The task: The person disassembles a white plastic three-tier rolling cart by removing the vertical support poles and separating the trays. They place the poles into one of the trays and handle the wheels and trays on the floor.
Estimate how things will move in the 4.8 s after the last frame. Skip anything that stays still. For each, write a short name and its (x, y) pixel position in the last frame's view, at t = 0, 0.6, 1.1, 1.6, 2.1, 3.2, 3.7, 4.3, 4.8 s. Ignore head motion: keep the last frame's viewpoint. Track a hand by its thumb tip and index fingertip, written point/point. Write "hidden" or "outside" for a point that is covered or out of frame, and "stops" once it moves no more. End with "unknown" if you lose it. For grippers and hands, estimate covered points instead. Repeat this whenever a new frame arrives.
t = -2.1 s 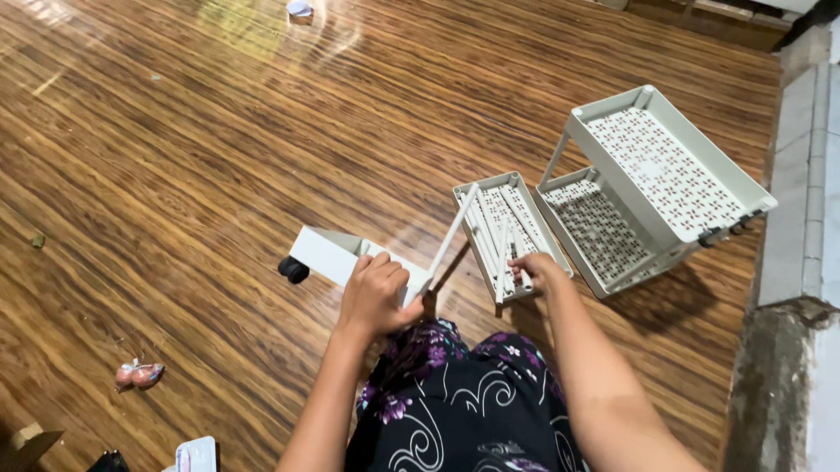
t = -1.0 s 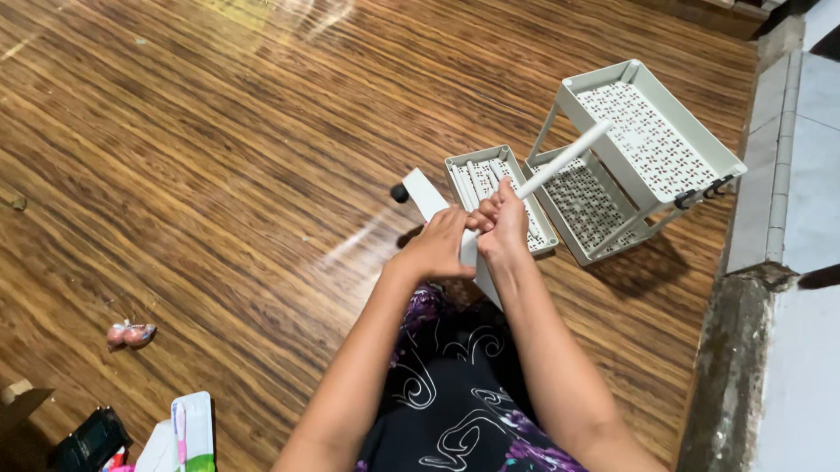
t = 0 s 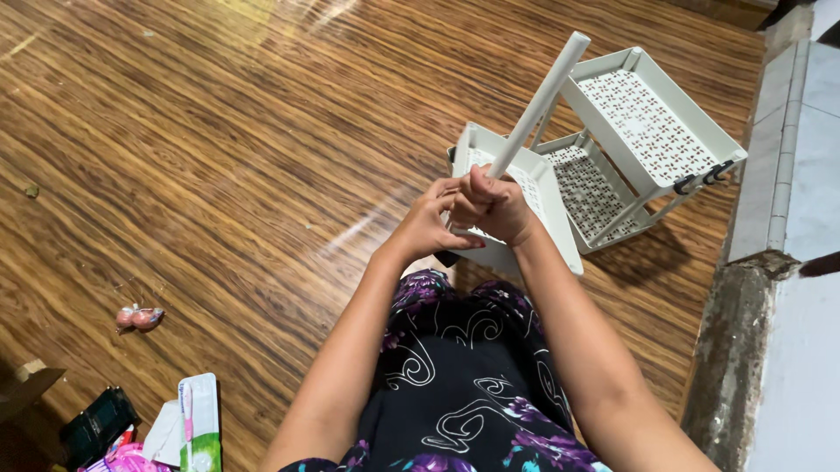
white perforated base tray: (518, 203) (436, 173) (430, 189) (426, 190) (421, 177) (441, 201) (428, 208) (428, 222) (330, 185)
white plastic pole: (525, 125) (524, 126) (484, 122) (512, 138) hidden hidden hidden hidden hidden
black caster wheel: hidden hidden hidden hidden (414, 223) (436, 220) (441, 217) (443, 235) (494, 228)
black caster wheel: hidden hidden hidden (489, 222) (476, 156) (496, 181) (486, 179) (497, 207) (366, 134)
black caster wheel: hidden (372, 151) (384, 181) (359, 177) hidden hidden hidden hidden (338, 261)
left hand: (477, 246)/(475, 208) (471, 234)/(462, 209) (467, 228)/(452, 205) (449, 221)/(424, 213) (401, 193)/(389, 209) (391, 172)/(395, 184) (390, 173)/(393, 178) (404, 182)/(407, 191) (280, 148)/(297, 164)
right hand: (481, 161)/(492, 199) (502, 147)/(492, 184) (475, 141)/(466, 162) (507, 148)/(507, 165) (502, 168)/(489, 168) (442, 198)/(436, 210) (441, 220)/(455, 213) (430, 238)/(441, 238) (480, 236)/(483, 234)

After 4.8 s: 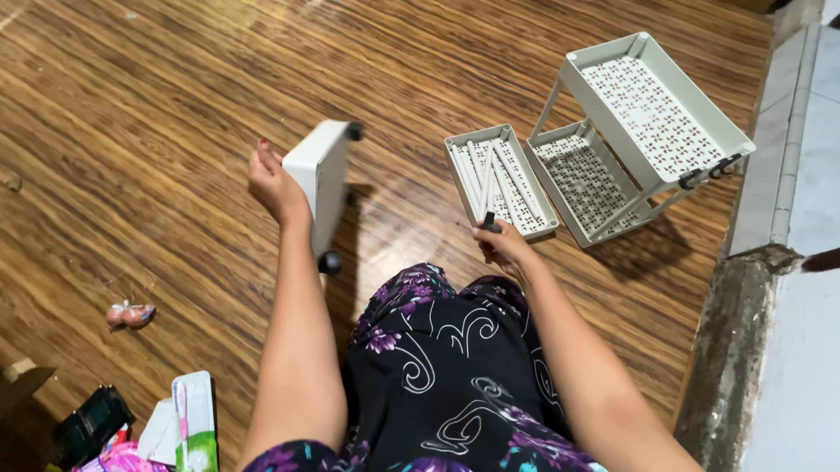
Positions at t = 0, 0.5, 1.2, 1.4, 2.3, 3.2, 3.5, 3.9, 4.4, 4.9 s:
white perforated base tray: (319, 184) (409, 198) (393, 221) (394, 223) (424, 178) (418, 166) (416, 194) (386, 222) (382, 215) (388, 197)
black caster wheel: (490, 224) (477, 196) (459, 154) stops
black caster wheel: (354, 130) (490, 126) (432, 182) (422, 201) (440, 205) hidden hidden (506, 172) stops
black caster wheel: (349, 198) (488, 198) (461, 184) (451, 179) (501, 160) (488, 146) (483, 171) (449, 211) (446, 211) (443, 217)
black caster wheel: (329, 262) (381, 278) hidden hidden hidden (432, 199) (437, 237) hidden hidden hidden
left hand: (265, 147)/(284, 162) (305, 178)/(326, 197) (392, 158)/(390, 175) (385, 157)/(387, 165) (398, 133)/(406, 155) (362, 129)/(372, 156) (402, 135)/(389, 158) (449, 169)/(427, 182) (454, 166)/(430, 182) (457, 153)/(441, 170)
right hand: (475, 233)/(478, 230) (519, 164)/(508, 167) (421, 180)/(437, 173) (413, 215)/(427, 188) (436, 186)/(431, 198) (466, 145)/(478, 155) (460, 169)/(471, 179) (440, 213)/(453, 210) (437, 214)/(445, 217) (440, 202)/(437, 214)

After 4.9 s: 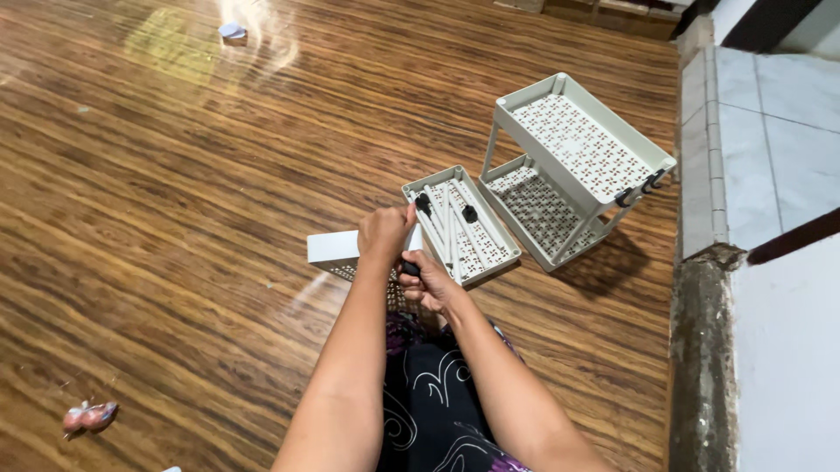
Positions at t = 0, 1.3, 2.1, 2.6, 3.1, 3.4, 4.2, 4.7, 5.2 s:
white perforated base tray: (354, 256) (350, 222) (384, 260) (358, 291) (408, 252) (312, 211) (340, 231) (326, 267) (327, 261)
white tray with four poles: (542, 212) (542, 212) (542, 212) (542, 212) (542, 212) (542, 212) (542, 212) (533, 206) (546, 165)
black caster wheel: (411, 267) (461, 261) hidden hidden hidden (435, 234) stops
black caster wheel: hidden (411, 227) (466, 231) (410, 264) (411, 262) (444, 284) (456, 225) stops
black plastic hook: (625, 198) (625, 198) (625, 198) (625, 198) (625, 198) (625, 198) (625, 198) (626, 200) (647, 209)
black plastic hook: (648, 184) (648, 184) (648, 184) (648, 184) (648, 184) (648, 184) (648, 184) (652, 181) (677, 167)
left hand: (415, 206)/(403, 223) (338, 170)/(342, 189) (309, 242)/(314, 259) (383, 215)/(385, 236) (368, 206)/(379, 227) (276, 159)/(290, 188) (394, 227)/(375, 234) (388, 293)/(376, 289) (380, 200)/(380, 200)
right hand: (405, 253)/(405, 265) (446, 263)/(447, 275) (459, 208)/(460, 232) (394, 264)/(407, 272) (411, 247)/(402, 267) (439, 287)/(448, 293) (563, 238)/(550, 243) (603, 194)/(604, 200) (615, 223)/(628, 214)

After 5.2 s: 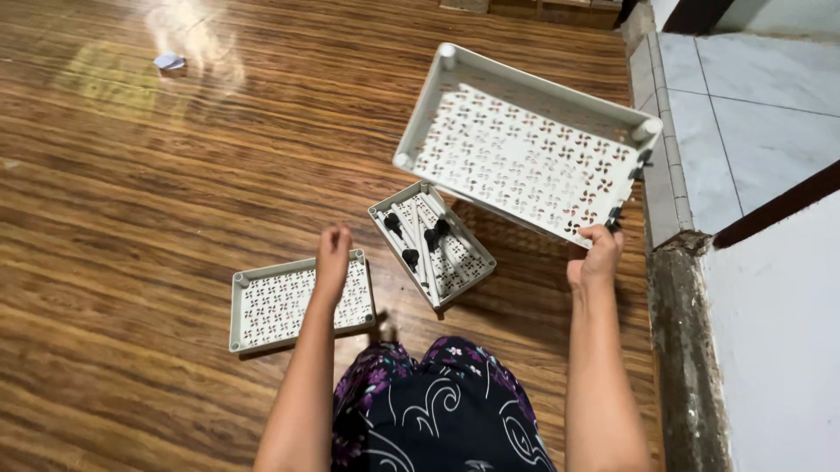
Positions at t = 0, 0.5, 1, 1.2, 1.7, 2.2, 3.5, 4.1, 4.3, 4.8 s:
white perforated top tray: (528, 147) (345, 309) (322, 347) (321, 345) (321, 316) (321, 305) (324, 307) (309, 209) (363, 183) (435, 220)
white tray with four poles: (512, 177) (359, 316) (338, 347) (337, 346) (338, 331) (339, 341) (338, 338) (332, 334) (382, 324) (406, 342)
black plastic hook: (614, 218) (478, 298) hidden hidden hidden hidden hidden hidden hidden hidden
black plastic hook: (638, 172) (458, 254) hidden hidden hidden hidden hidden hidden hidden hidden
left hand: (348, 232)/(348, 232) (213, 292)/(238, 284) (194, 330)/(216, 329) (196, 329)/(216, 327) (197, 315)/(214, 324) (193, 301)/(210, 312) (196, 303)/(213, 311) (254, 383)/(166, 342) (382, 350)/(330, 298) (435, 328)/(414, 315)
right hand: (586, 230)/(598, 219) (469, 309)/(461, 284) (412, 272)/(434, 281) (418, 276)/(436, 286) (423, 250)/(429, 264) (472, 236)/(458, 245) (445, 231)/(429, 239) (393, 239)/(404, 262) (374, 260)/(382, 282) (431, 218)/(423, 249)

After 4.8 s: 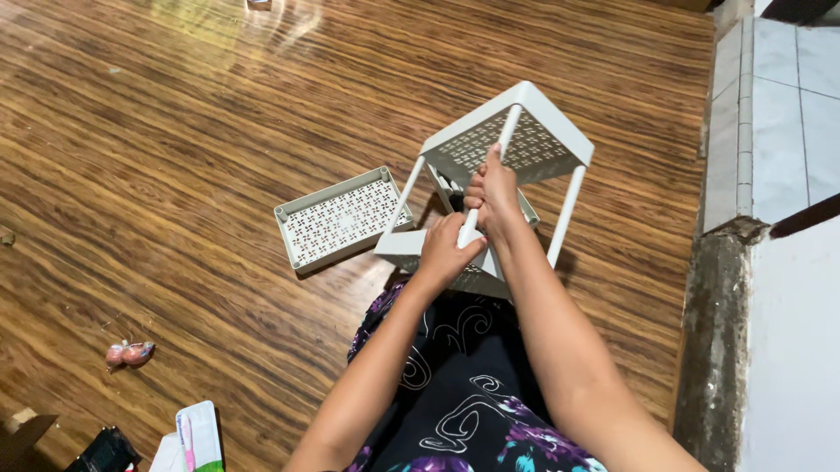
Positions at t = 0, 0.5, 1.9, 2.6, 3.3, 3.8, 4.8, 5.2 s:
white perforated top tray: (507, 138) (455, 145) (389, 156) (398, 146) (393, 147) (422, 149) (376, 144) (433, 114)
white tray with four poles: (453, 260) (437, 271) (470, 300) (437, 307) (421, 293) (428, 301) (406, 298) (427, 273)
left hand: (485, 243)/(467, 231) (472, 256)/(455, 238) (461, 136)/(465, 129) (443, 133)/(460, 115) (451, 142)/(470, 131) (473, 157)/(490, 150) (406, 132)/(425, 121) (423, 120)/(437, 99)
right hand: (497, 145)/(485, 173) (458, 152)/(456, 183) (401, 200)/(405, 199) (407, 200)/(410, 193) (439, 171)/(441, 180) (458, 182)/(461, 190) (449, 176)/(453, 191) (503, 180)/(524, 171)

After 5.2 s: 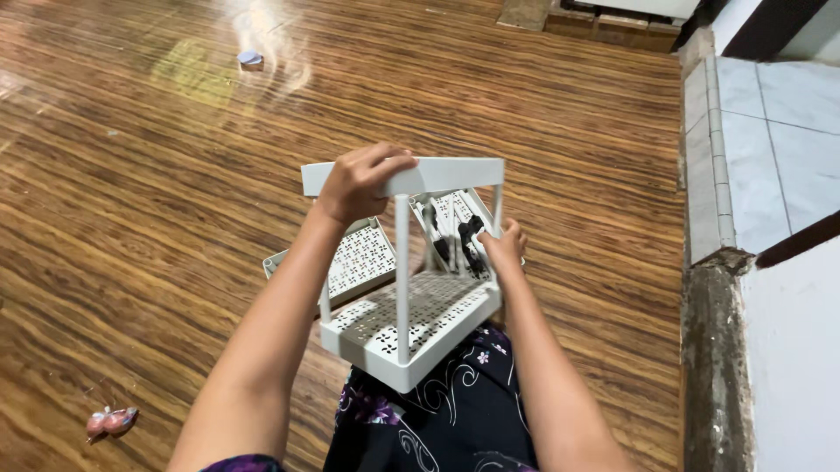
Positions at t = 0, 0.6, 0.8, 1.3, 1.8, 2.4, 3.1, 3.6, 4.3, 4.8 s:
white perforated top tray: (407, 176) (405, 204) (396, 204) (397, 199) (403, 172) (248, 114) (295, 246) (303, 224) (291, 202) (322, 215)
white tray with four poles: (412, 325) (419, 341) (409, 343) (418, 352) (411, 343) (413, 340) (496, 298) (484, 298) (476, 290) (462, 280)
left hand: (398, 181)/(409, 162) (327, 213)/(354, 173) (408, 218)/(435, 166) (380, 194)/(395, 165) (356, 150)/(358, 137) (182, 173)/(158, 163) (280, 290)/(281, 291) (306, 259)/(304, 262) (318, 244)/(305, 220) (329, 253)/(326, 245)
right hand: (484, 227)/(504, 217) (451, 220)/(452, 236) (420, 220)/(422, 232) (417, 245)/(425, 247) (477, 205)/(500, 193) (496, 260)/(472, 290) (554, 206)/(555, 227) (531, 217)/(534, 237) (533, 222)/(530, 237) (515, 217)/(510, 230)

